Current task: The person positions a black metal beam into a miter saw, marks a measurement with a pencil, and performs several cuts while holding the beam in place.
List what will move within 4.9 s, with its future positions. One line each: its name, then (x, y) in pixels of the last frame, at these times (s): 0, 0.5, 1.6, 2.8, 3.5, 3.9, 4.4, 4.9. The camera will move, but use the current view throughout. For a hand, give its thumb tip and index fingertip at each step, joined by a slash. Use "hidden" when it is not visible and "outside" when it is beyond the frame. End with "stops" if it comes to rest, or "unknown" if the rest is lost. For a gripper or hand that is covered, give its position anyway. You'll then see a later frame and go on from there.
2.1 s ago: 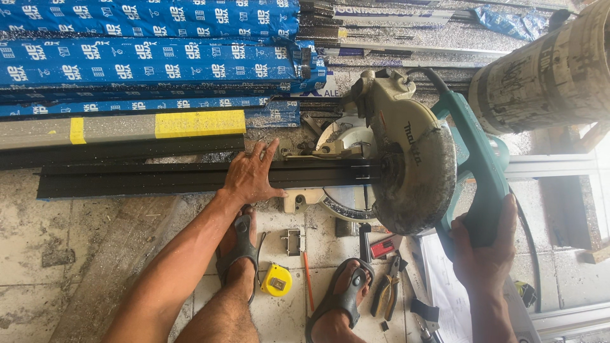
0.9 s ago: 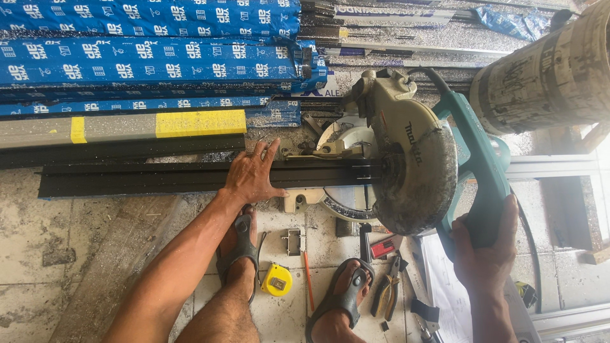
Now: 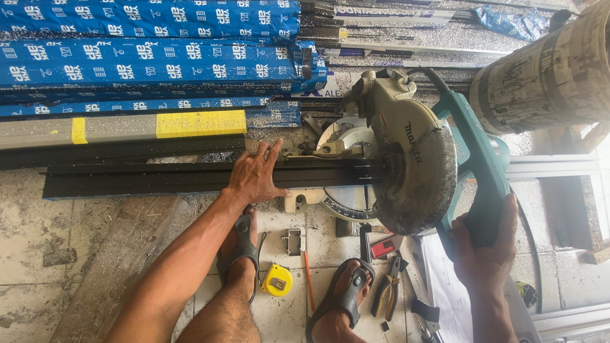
long black metal beam: (334, 172) (336, 172) (311, 185) (348, 187) stops
Makita miter saw: (417, 162) (416, 163) (441, 119) (432, 122) stops
small hollow aluminum profile piece: (294, 242) (294, 242) (294, 242) (317, 229) (328, 186) stops
left hand: (289, 195)/(281, 139) (293, 196)/(284, 138) (259, 207)/(248, 171) (314, 244)/(321, 210) (324, 202)/(333, 164) (326, 202)/(333, 162) (327, 203)/(333, 163) (329, 202)/(334, 168)
right hand: (460, 227)/(513, 196) (459, 227)/(514, 197) (513, 159)/(584, 123) (347, 286)/(342, 276) (352, 288)/(348, 280) stops

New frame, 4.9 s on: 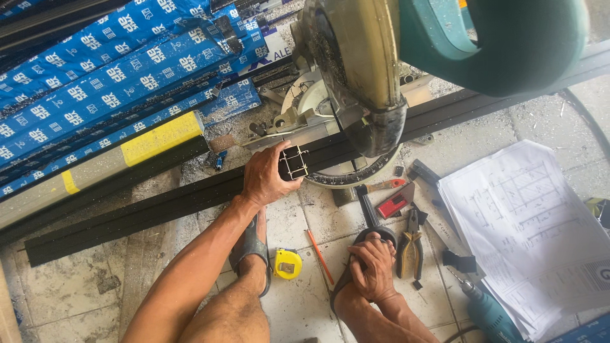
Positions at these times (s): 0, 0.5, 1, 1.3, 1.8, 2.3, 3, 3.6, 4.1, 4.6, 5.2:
right hand: (354, 259)/(349, 253) (353, 260)/(349, 256) (353, 262)/(350, 256) (351, 259)/(349, 253) (351, 255)/(348, 251) (352, 252)/(348, 247) (346, 244)/(343, 242) (347, 247)/(343, 242) (340, 237)/(336, 233) (341, 237)/(336, 232) (338, 231)/(333, 229)

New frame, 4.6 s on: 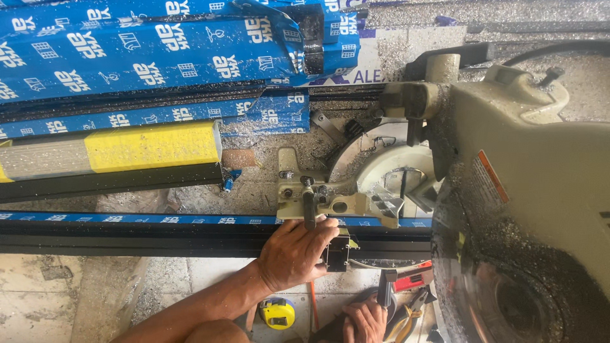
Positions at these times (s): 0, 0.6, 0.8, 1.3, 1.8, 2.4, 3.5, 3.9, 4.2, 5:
long black metal beam: (370, 239) (370, 239) (370, 239) (370, 239) (370, 239) (370, 239) (307, 245) (344, 212) stops
Makita miter saw: (532, 214) (532, 214) (532, 214) (532, 214) (532, 214) (532, 214) (587, 225) (591, 204) (569, 204) (507, 265)
small hollow aluminum profile piece: (337, 252) (337, 252) (337, 250) (333, 239) (328, 230) (331, 229) (288, 285) stops
left hand: (323, 259)/(335, 232) (324, 258)/(335, 229) (325, 258)/(335, 230) (331, 265)/(335, 233) (335, 267)/(337, 242) (332, 267)/(335, 243) (252, 282)/(235, 270) (276, 247)/(278, 216) (282, 244)/(286, 212) (281, 245)/(284, 218)
right hand: (348, 317)/(344, 310) (349, 316)/(344, 310) (349, 317)/(344, 310) (352, 327)/(349, 323) outside/(354, 340) (354, 340)/(352, 334) unknown

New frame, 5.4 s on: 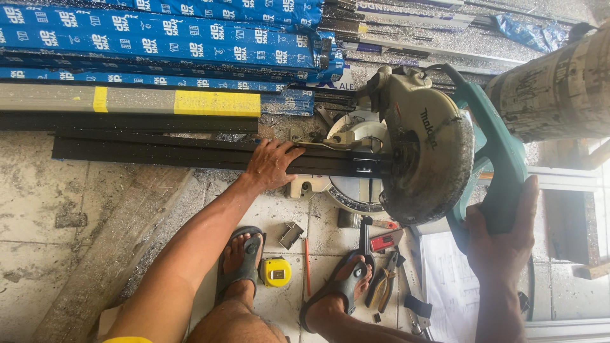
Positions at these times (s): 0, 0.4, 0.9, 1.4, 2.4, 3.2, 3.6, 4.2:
right hand: (475, 214)/(537, 180) (473, 216)/(535, 182) (473, 217)/(534, 184) (471, 216)/(533, 186) (464, 219)/(523, 192) stops

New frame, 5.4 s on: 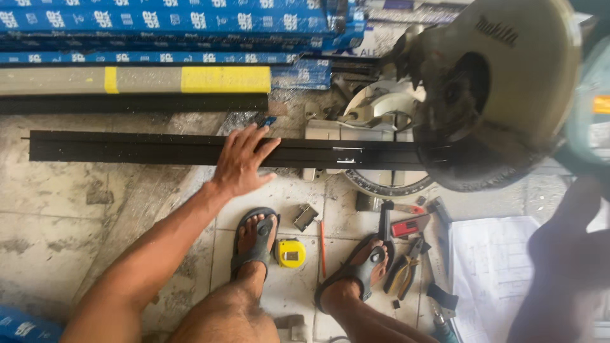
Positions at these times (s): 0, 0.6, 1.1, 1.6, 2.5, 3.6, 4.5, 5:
long black metal beam: (324, 154) (375, 155) stops
small hollow aluminum profile piece: (305, 217) (333, 203) (350, 155) stops
left hand: (275, 178)/(280, 146) (335, 215)/(340, 182) (353, 170)/(356, 136) (346, 170)/(358, 134) (346, 172)/(354, 127) (348, 172)/(350, 135) stops

